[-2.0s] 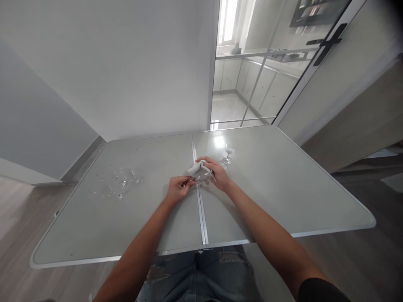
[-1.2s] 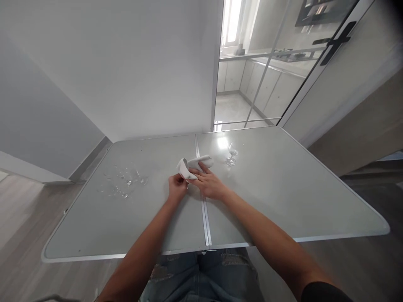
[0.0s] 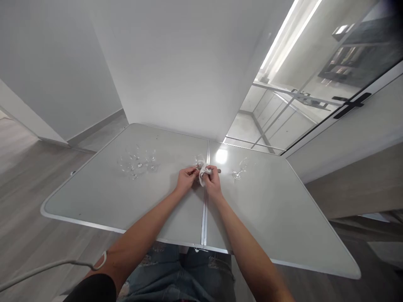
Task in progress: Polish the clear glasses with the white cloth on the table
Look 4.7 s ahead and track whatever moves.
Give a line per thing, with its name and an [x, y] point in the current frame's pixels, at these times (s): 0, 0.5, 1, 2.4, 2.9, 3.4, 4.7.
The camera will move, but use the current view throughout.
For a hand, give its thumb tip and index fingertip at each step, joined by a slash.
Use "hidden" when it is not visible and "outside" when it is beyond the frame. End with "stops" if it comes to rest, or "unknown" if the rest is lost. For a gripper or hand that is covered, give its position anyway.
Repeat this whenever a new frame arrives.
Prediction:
white cloth: [205, 174] [200, 185] [203, 176] [204, 177] [204, 184] [202, 184] [206, 175]
left hand: [199, 170]/[200, 171] [193, 164]/[199, 163] [197, 170]/[199, 163] [195, 169]/[197, 161] [195, 170]/[197, 161] [195, 170]/[196, 161] [199, 173]/[197, 160]
right hand: [204, 173]/[207, 169] [201, 176]/[200, 176] [199, 179]/[201, 176] [201, 181]/[203, 179] [203, 177]/[205, 176] [204, 176]/[204, 174] [202, 178]/[206, 180]

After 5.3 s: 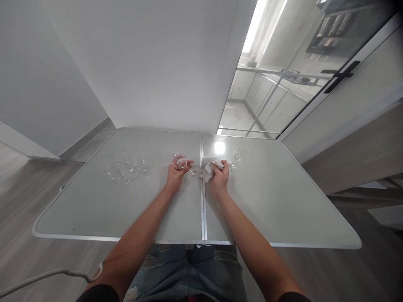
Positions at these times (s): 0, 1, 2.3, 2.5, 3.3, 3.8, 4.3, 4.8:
white cloth: [212, 169] [197, 170] [199, 170] [198, 170] [196, 173] [198, 170] [199, 168] [193, 181]
left hand: [189, 167]/[185, 158] [192, 165]/[190, 164] [194, 167]/[192, 166] [195, 168]/[192, 167] [192, 166]/[189, 165] stops
right hand: [212, 164]/[217, 167] [199, 170]/[204, 170] [202, 170]/[205, 170] [203, 168]/[204, 170] [198, 176]/[205, 172] [202, 176]/[208, 171] [198, 175]/[202, 174] [198, 174]/[203, 173]

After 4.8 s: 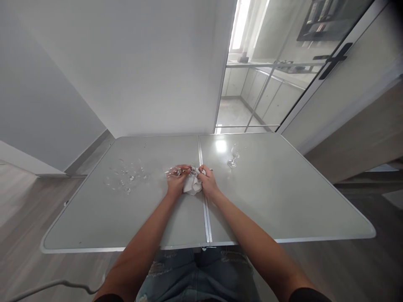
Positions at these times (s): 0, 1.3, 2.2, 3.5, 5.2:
white cloth: [193, 183] [197, 181] [250, 173] [249, 172] hidden
clear stemmed glass: [178, 172] [184, 168] [245, 163] [243, 158] [243, 162]
left hand: [190, 169]/[187, 169] [188, 168]/[187, 167] [197, 172]/[198, 170] [197, 173]/[200, 176] [126, 188]/[120, 187]
right hand: [197, 176]/[202, 174] [195, 175]/[195, 165] [240, 167]/[237, 168] [244, 161]/[243, 161] unknown

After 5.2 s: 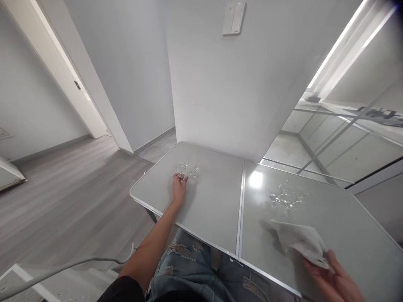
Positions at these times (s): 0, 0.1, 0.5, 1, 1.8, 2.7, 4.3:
white cloth: hidden [294, 246] [262, 211] [246, 215] [244, 209] [243, 200] [244, 200]
clear stemmed glass: [182, 172] [181, 172] [229, 203] [238, 216] [239, 212] [240, 201] [240, 202]
left hand: [186, 178]/[182, 174] [185, 177]/[182, 174] [224, 210]/[222, 197] [231, 218]/[234, 209] [230, 216]/[231, 206] [233, 205]/[233, 198] [232, 205]/[233, 197]

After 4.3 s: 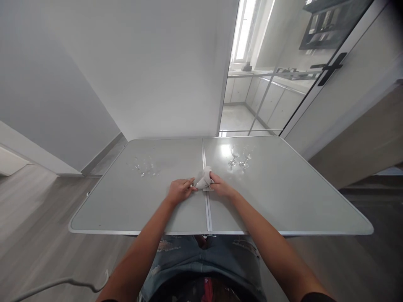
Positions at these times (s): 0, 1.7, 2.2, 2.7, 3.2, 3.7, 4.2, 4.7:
white cloth: [204, 179] hidden [205, 173] [209, 175] [208, 178] [208, 175] [212, 176] [208, 176]
clear stemmed glass: [200, 182] [208, 176] [201, 178] [207, 175] [208, 180] [204, 174] [209, 177] [207, 178]
left hand: [195, 188]/[195, 180] [203, 181]/[205, 184] [202, 180]/[198, 187] [203, 182]/[203, 175] [206, 187]/[204, 184] [201, 180]/[200, 178] [204, 184]/[203, 177] [205, 185]/[201, 188]

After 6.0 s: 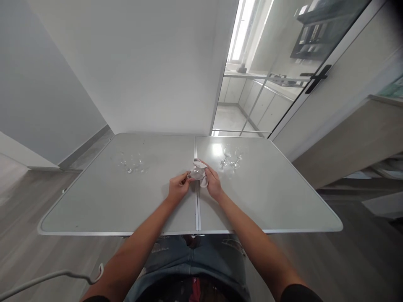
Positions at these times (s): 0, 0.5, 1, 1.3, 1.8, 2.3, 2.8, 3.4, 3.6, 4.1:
white cloth: [201, 172] [203, 173] [198, 175] [193, 168] [199, 173] [194, 175] [209, 162] [196, 174] [195, 172] [197, 174]
clear stemmed glass: [196, 174] [198, 179] [195, 172] [193, 171] [199, 178] [189, 170] [197, 179] [193, 170] [193, 170] [190, 168]
left hand: [192, 177]/[191, 173] [197, 185]/[195, 180] [191, 177]/[192, 177] [189, 174]/[189, 176] [198, 187]/[196, 182] [186, 172]/[188, 174] [193, 182]/[194, 179] [190, 175]/[191, 175] [189, 179]/[194, 175] [190, 176]/[188, 181]
right hand: [206, 168]/[198, 161] [199, 172]/[194, 175] [201, 169]/[193, 172] [198, 177]/[192, 167] [202, 172]/[198, 175] [196, 174]/[195, 162] [196, 177]/[190, 170] [202, 169]/[192, 167] [197, 173]/[194, 163] [196, 172]/[194, 171]

